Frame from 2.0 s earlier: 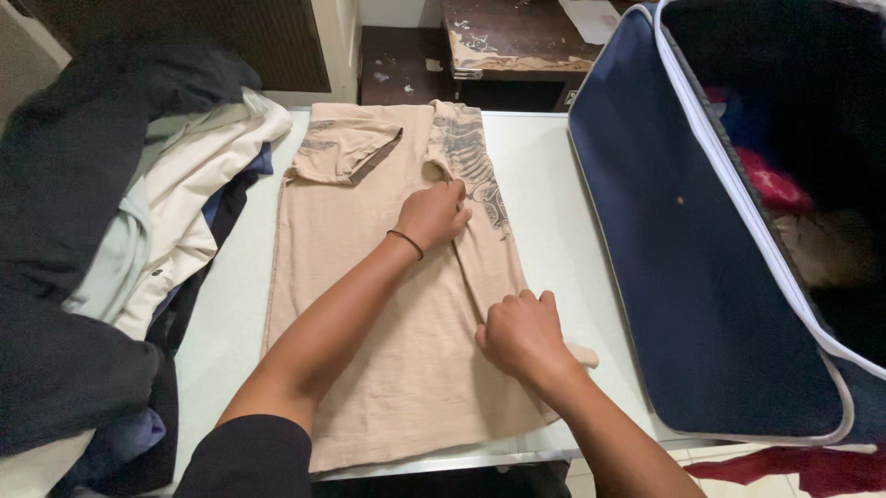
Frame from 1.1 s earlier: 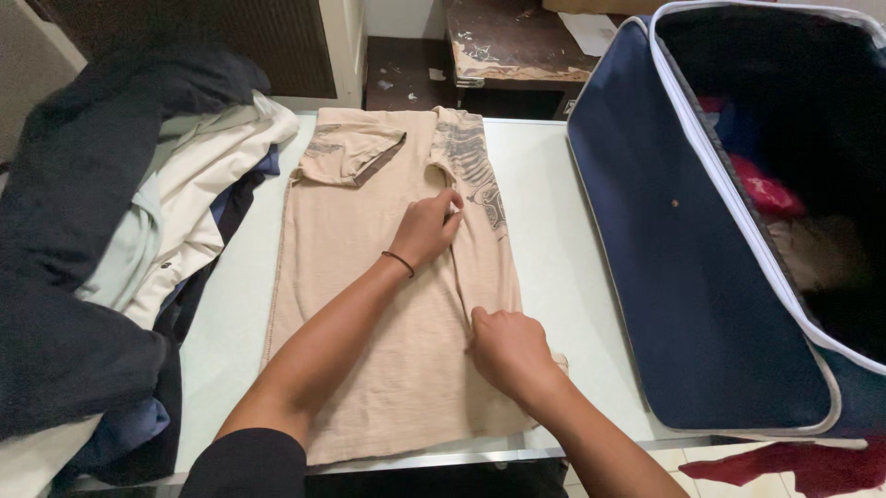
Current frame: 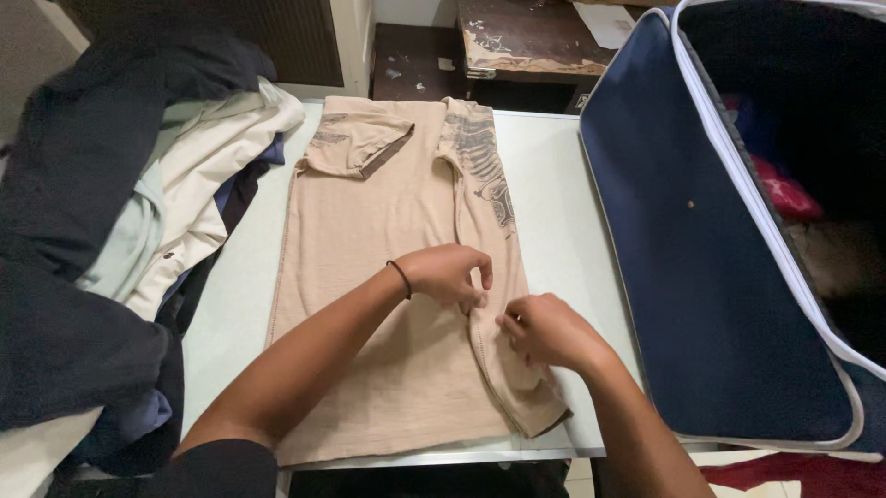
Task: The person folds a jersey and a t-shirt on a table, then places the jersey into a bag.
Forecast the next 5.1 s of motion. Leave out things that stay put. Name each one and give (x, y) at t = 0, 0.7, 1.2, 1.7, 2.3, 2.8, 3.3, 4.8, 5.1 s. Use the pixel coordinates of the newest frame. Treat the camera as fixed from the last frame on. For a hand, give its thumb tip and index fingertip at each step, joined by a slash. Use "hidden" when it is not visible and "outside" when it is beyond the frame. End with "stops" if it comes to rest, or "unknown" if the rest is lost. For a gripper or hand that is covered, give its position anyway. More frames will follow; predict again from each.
beige t-shirt with dark print: (408, 277) (409, 277) (406, 281) (398, 276) (406, 278) (408, 274) (408, 268) (394, 252) (412, 258)
left hand: (480, 304)/(481, 289) (478, 382)/(478, 365) (480, 368)/(469, 347) (481, 385)/(476, 367) (470, 385)/(467, 375) (470, 225)/(477, 203) (449, 174)/(446, 158) (357, 192)/(320, 164) (381, 196)/(345, 166)
right hand: (500, 319)/(512, 339) (480, 263)/(473, 255) (485, 255)/(480, 250) (469, 295)/(470, 284) (478, 293)/(478, 283) (480, 294)/(475, 277) (464, 286)/(465, 273) (403, 208)/(409, 182) (424, 216)/(432, 190)

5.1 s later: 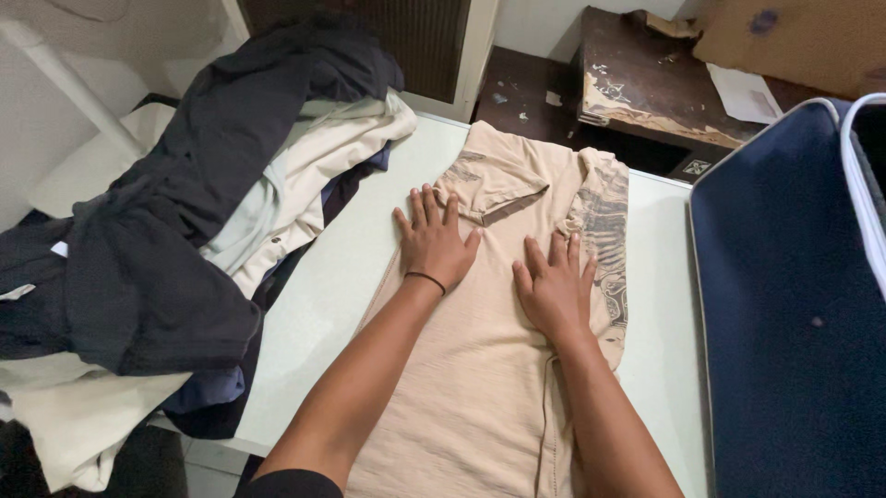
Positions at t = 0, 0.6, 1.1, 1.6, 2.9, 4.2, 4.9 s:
beige t-shirt with dark print: (491, 302) (491, 297) (485, 298) (477, 292) (501, 308) (515, 287) (520, 287)
left hand: (478, 232)/(450, 192) (475, 209)/(455, 169) (447, 241)/(418, 199) (381, 267)/(372, 230) (409, 360)/(425, 321) (472, 258)/(467, 252) (488, 217)/(485, 210)
right hand: (516, 264)/(530, 238) (512, 238)/(528, 215) (475, 208)/(468, 172) (435, 190)/(407, 158) (493, 171)/(473, 158) (465, 145)/(484, 145) (509, 137)/(516, 131)

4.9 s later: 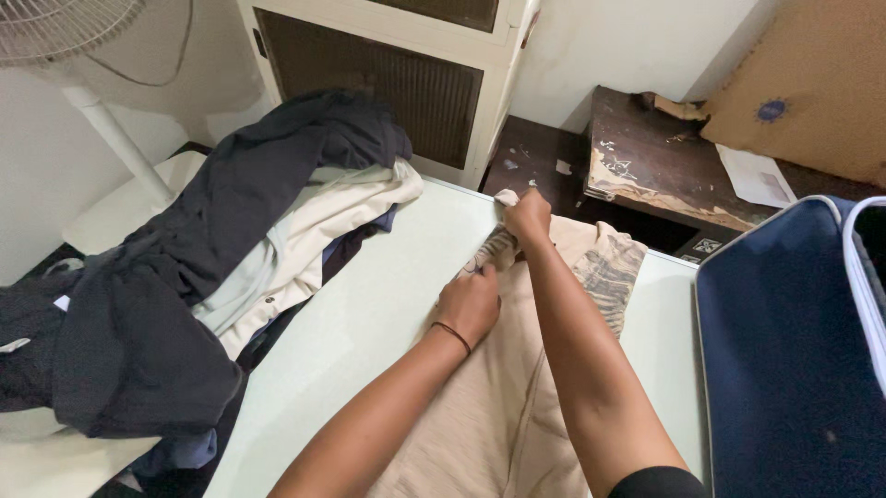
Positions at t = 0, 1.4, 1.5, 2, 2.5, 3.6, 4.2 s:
beige t-shirt with dark print: (519, 360) (525, 356) (527, 358) (526, 359) (527, 363) (502, 415) (501, 415)
left hand: (488, 289)/(486, 281) (521, 325)/(524, 306) (515, 321)/(518, 307) (514, 338)/(517, 308) (514, 354)/(506, 307) (412, 400)/(421, 380) (417, 395)/(418, 387)
right hand: (514, 208)/(522, 202) (546, 208)/(560, 204) (544, 216)/(551, 204) (520, 224)/(533, 201) (508, 245)/(520, 218) (457, 405)/(458, 395) (454, 449)/(455, 434)

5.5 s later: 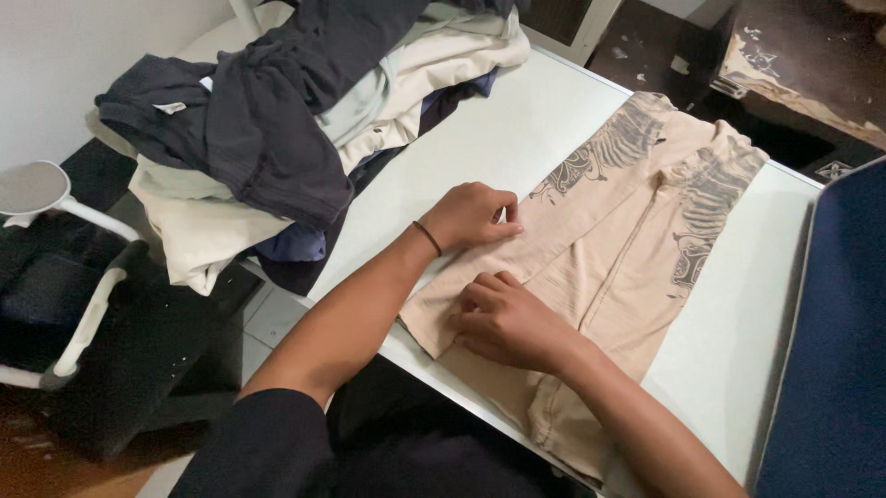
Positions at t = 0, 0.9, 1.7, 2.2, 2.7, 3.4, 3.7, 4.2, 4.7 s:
beige t-shirt with dark print: (595, 270) (585, 269) (585, 271) (587, 270) (585, 275) (593, 264) (594, 252) (607, 218) (616, 201)
left hand: (519, 231)/(506, 220) (435, 367)/(402, 344) (438, 364)/(428, 350) (479, 353)/(450, 339) (549, 253)/(544, 250) (609, 209)/(620, 177) (609, 195)/(618, 163) (623, 156)/(630, 125) (629, 138)/(634, 109)
right hand: (465, 343)/(453, 332) (513, 295)/(489, 276) (541, 258)/(527, 246) (552, 240)/(542, 231) (584, 218)/(588, 190) (645, 211)/(674, 188) (645, 193)/(671, 169) (658, 155)/(679, 131) (662, 147)/(684, 124)

